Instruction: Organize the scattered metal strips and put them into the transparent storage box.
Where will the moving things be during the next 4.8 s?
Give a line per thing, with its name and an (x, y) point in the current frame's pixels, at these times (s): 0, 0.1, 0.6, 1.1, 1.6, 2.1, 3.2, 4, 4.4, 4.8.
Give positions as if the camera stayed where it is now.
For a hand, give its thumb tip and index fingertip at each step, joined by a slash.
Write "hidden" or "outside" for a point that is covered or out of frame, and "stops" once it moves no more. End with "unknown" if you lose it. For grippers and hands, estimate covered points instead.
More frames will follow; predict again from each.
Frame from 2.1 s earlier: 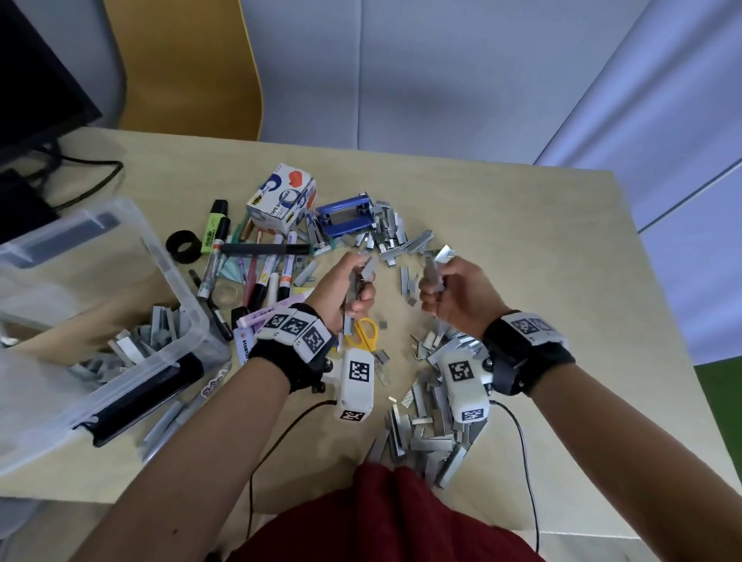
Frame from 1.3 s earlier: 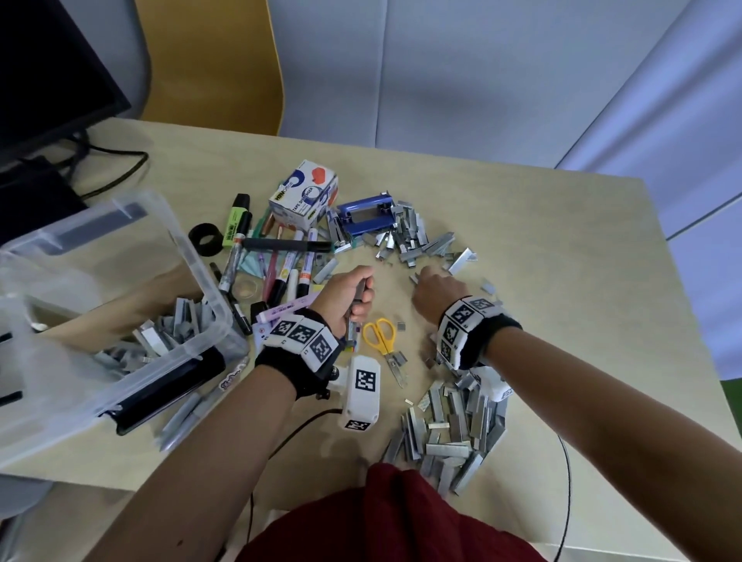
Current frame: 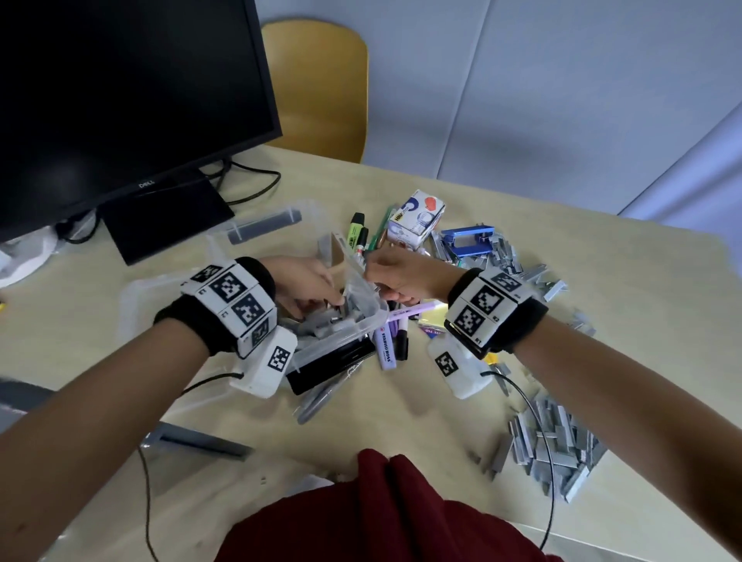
bunch of metal staple strips: hidden hidden hidden hidden hidden hidden hidden hidden (477, 341) (462, 328)
left hand: (341, 300)/(334, 308) (331, 278)/(328, 283) (303, 224)/(294, 215) (332, 209)/(310, 211) (472, 309)/(467, 317) (456, 343)/(455, 341) (485, 301)/(492, 311) (484, 307)/(489, 316) (482, 324)/(498, 336) (462, 311)/(480, 322)
right hand: (365, 275)/(378, 286) (355, 277)/(369, 284) (315, 307)/(302, 290) (397, 278)/(388, 275) (519, 377)/(510, 374) (510, 363)/(504, 362) (513, 329)/(512, 329) (526, 325)/(517, 320) (510, 320)/(500, 319) (494, 301)/(478, 300)

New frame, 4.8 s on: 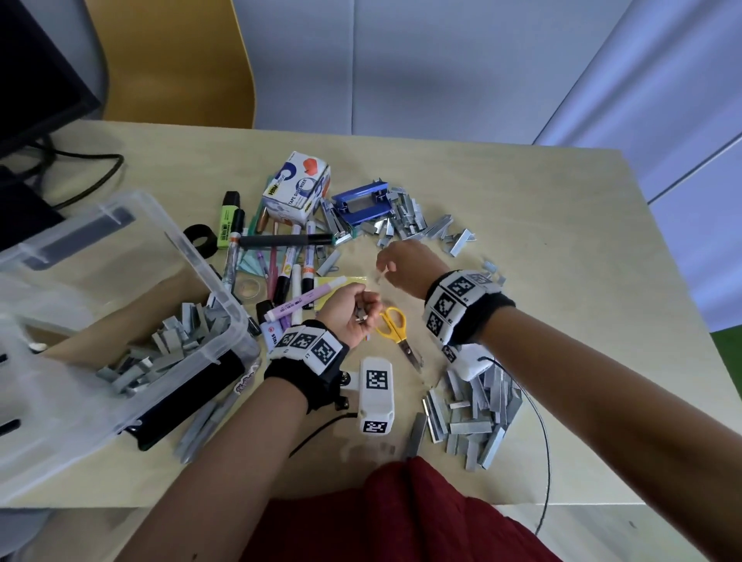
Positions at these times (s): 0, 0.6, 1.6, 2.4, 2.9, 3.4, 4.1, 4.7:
bunch of metal staple strips: (361, 309) (361, 307) (368, 359) (362, 380) (371, 381) (364, 383) (375, 380) (367, 376)
left hand: (361, 288)/(376, 299) (359, 285)/(376, 293) (374, 333)/(391, 348) (367, 354)/(387, 374) (376, 354)/(394, 373) (370, 358)/(386, 376) (379, 353)/(400, 370) (365, 348)/(389, 364)
right hand: (393, 270)/(378, 271) (398, 276)/(386, 275) (427, 347)/(420, 346) (431, 352)/(426, 369) (396, 357)/(388, 360) (421, 395)/(426, 383) (402, 359)/(406, 367) (413, 365)/(413, 353)

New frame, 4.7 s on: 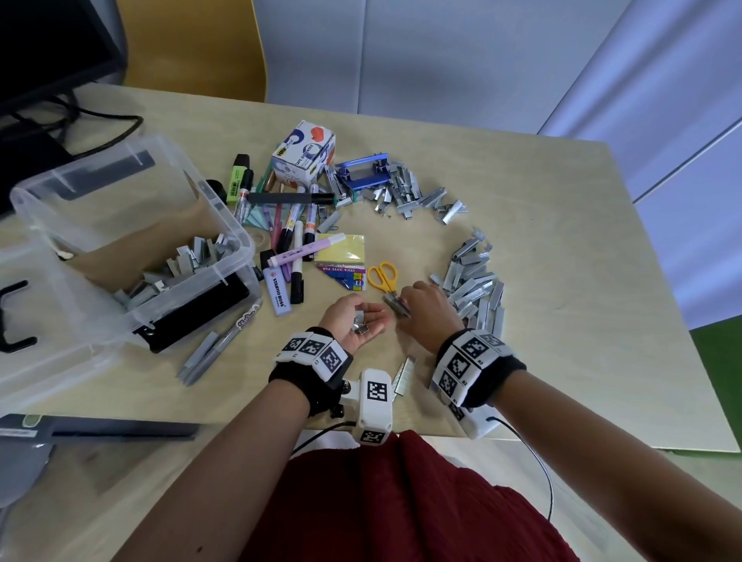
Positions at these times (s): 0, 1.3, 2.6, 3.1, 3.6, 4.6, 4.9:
bunch of metal staple strips: (359, 321) (355, 314) (351, 315) (350, 316) (350, 315) (334, 330) (347, 329)
left hand: (359, 297)/(381, 309) (350, 282)/(373, 301) (344, 286)/(371, 301) (344, 288)/(370, 302) (346, 285)/(367, 297) (336, 299)/(356, 316) (350, 296)/(363, 315)
right hand: (403, 314)/(403, 305) (419, 318)/(417, 322) (412, 286)/(406, 292) (397, 292)/(389, 290) (370, 304)/(369, 305) (363, 326)/(361, 323) (383, 324)/(383, 319)

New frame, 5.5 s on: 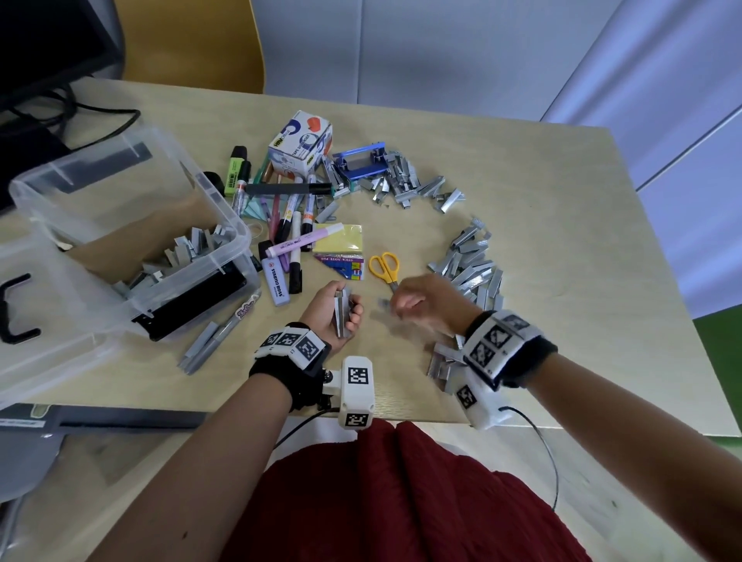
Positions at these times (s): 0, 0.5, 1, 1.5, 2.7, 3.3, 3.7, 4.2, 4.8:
bunch of metal staple strips: (342, 313) (342, 312) (343, 313) (350, 317) (445, 328) (349, 266) (331, 280) (179, 154) (155, 248)
small bunch of metal staple strips: hidden (423, 282) (445, 265) hidden (495, 301) (409, 322) (401, 317) (298, 168) (201, 178)
left hand: (346, 282)/(356, 301) (345, 283)/(358, 301) (347, 282)/(359, 303) (357, 278)/(366, 304) (448, 329)/(449, 314) (364, 246)/(356, 259) (350, 255)/(343, 268) (205, 168)/(181, 180) (151, 231)/(161, 241)
right hand: (397, 311)/(392, 308) (415, 300)/(418, 293) (443, 259)/(440, 267) (446, 317)/(461, 312) (488, 277)/(489, 283) (397, 331)/(402, 325) (391, 321)/(398, 323) (275, 192)/(288, 194) (182, 198)/(195, 204)

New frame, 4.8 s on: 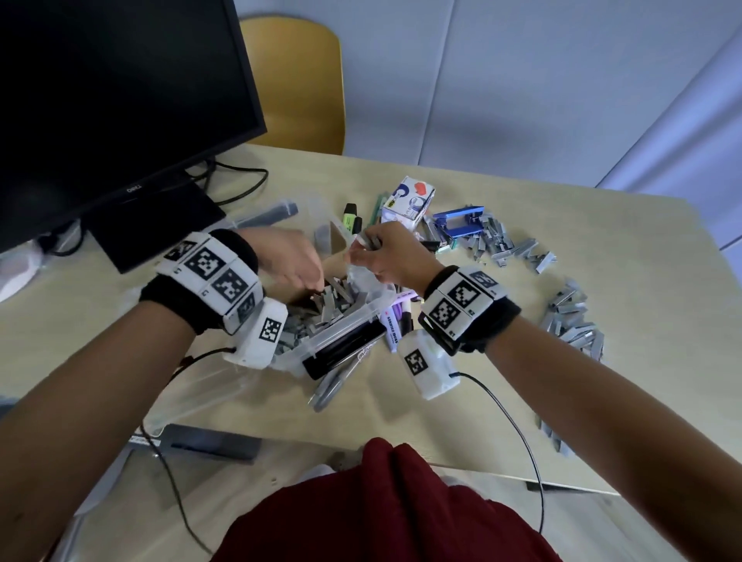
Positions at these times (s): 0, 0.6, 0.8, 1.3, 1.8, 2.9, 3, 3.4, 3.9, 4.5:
small bunch of metal staple strips: (366, 241) (332, 288) (321, 302) (310, 304) hidden hidden hidden hidden hidden hidden
left hand: (320, 283)/(320, 290) (272, 213)/(252, 221) (276, 218)/(256, 217) (283, 223)/(263, 215) (404, 206)/(398, 215) (534, 329)/(535, 317) (529, 324)/(530, 315) (533, 310)/(524, 302) (539, 324)/(546, 303) (508, 282)/(532, 296)
right hand: (349, 256)/(359, 262) (312, 279)/(312, 278) (317, 310)/(313, 306) (320, 311)/(289, 286) (430, 263)/(415, 257) (560, 337)/(556, 323) (568, 339)/(555, 322) (575, 331)/(563, 321) (581, 319)/(585, 323) (545, 290)/(546, 294)

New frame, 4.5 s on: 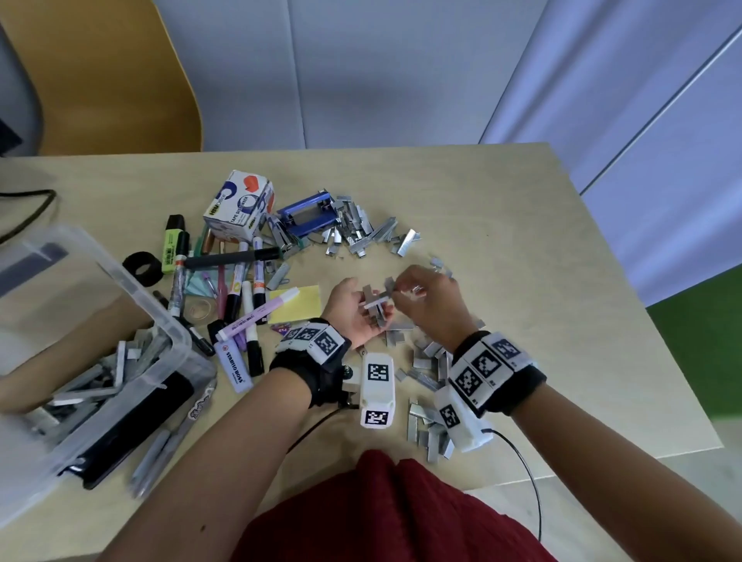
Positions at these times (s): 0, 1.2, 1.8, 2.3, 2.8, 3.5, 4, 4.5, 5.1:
bunch of long metal staple strips: (376, 305) (324, 323) (310, 323) (315, 317) (321, 318) (312, 283) (308, 271) (315, 283) (319, 288)
loose cluster of metal staple strips: (354, 222) (354, 222) (354, 222) (354, 222) (354, 222) (354, 222) (341, 238) (348, 259) (348, 265)
left hand: (358, 281)/(382, 293) (325, 286)/(335, 307) (293, 296)/(320, 305) (311, 288)/(323, 304) (320, 280)/(333, 297) (309, 252)/(322, 265) (304, 241)/(317, 251) (311, 242)/(320, 258) (320, 247)/(331, 260)
right hand: (388, 287)/(391, 291) (389, 303)/(381, 301) (320, 313)/(317, 309) (382, 287)/(375, 282) (381, 305)/(380, 300) (356, 228)/(351, 232) (342, 233)/(340, 215) (346, 268)/(350, 247) (382, 260)/(372, 250)

